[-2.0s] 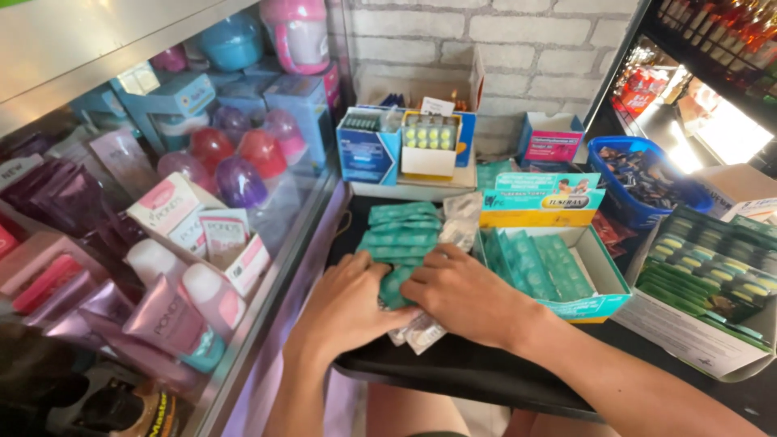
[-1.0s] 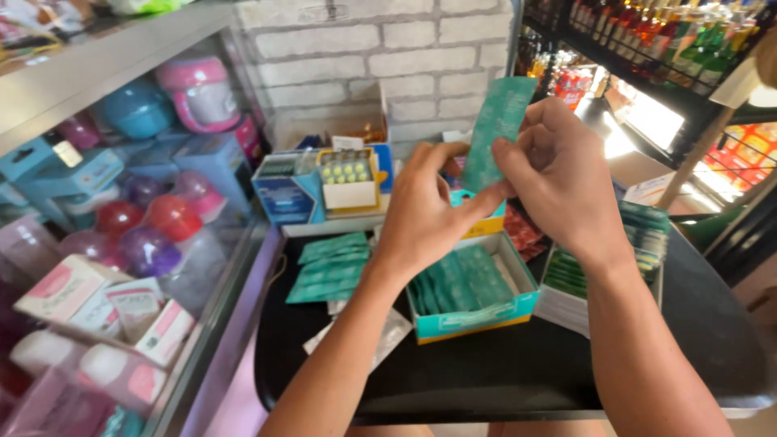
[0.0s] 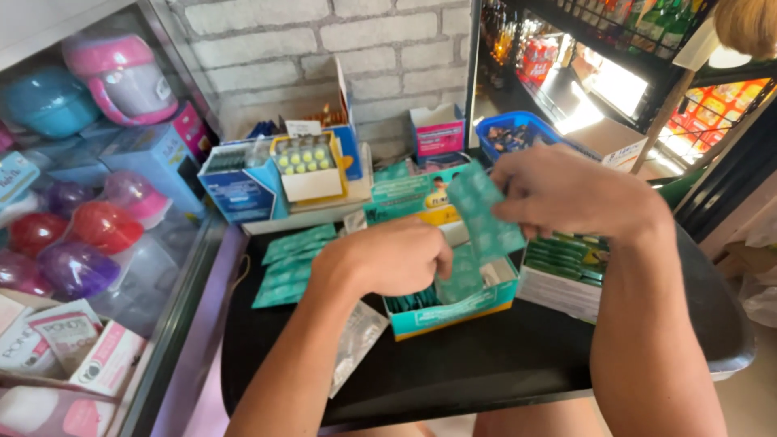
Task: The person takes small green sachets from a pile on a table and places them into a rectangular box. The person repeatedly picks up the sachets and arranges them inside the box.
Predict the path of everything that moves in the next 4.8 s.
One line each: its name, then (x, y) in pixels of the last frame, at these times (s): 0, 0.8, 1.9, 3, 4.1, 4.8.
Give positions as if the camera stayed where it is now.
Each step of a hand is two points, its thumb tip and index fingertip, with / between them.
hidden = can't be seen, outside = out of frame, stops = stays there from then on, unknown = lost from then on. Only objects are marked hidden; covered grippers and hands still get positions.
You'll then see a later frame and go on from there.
green sachet strip: (486, 215) (460, 272) hidden hidden hidden hidden
bunch of green sachets: (447, 282) (424, 289) (435, 286) (421, 295) (412, 294) (405, 296)
left hand: (422, 268)/(440, 277) (437, 265)/(456, 257) (435, 261)/(463, 256) (445, 288)/(444, 276) (434, 290)/(436, 280) (432, 289)/(429, 265)
right hand: (486, 204)/(511, 207) (470, 249)/(458, 262) (460, 240)/(456, 244) (457, 274)/(457, 261) (441, 279)/(439, 262) (441, 252)/(434, 230)

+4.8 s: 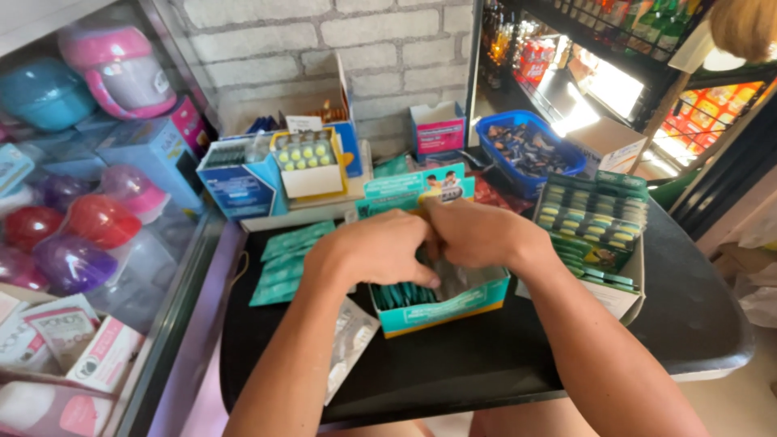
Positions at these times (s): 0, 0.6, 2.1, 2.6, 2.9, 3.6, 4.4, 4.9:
bunch of green sachets: (406, 293) (415, 280) (409, 279) (411, 281) (412, 288) (409, 285) (368, 298) (368, 298)
silver blister pack: (346, 340) (346, 340) (346, 340) (346, 340) (346, 340) (346, 340) (275, 402) (290, 381)
left hand: (433, 285)/(431, 260) (403, 276)/(380, 246) (385, 279)/(363, 251) (406, 269)/(383, 246) (423, 270)/(425, 250) (428, 257)/(434, 245) (301, 381)/(301, 345) (311, 400)/(308, 344)
right hand: (442, 248)/(435, 227) (419, 245)/(431, 236) (408, 261)/(442, 250) (419, 242)/(437, 247) (432, 247)/(437, 249) (445, 247)/(432, 246) (343, 383)/(318, 341) (345, 392)/(324, 356)

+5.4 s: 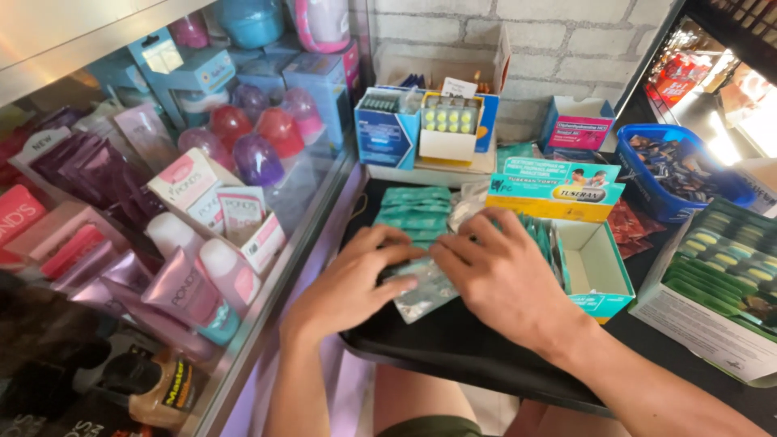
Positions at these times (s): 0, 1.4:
green sachet strip: (410, 239) (626, 225)
silver blister pack: (424, 289) (473, 268)
left hand: (414, 288)/(420, 256) (594, 223)/(597, 200)
right hand: (455, 278)/(442, 252) (647, 205)/(643, 194)

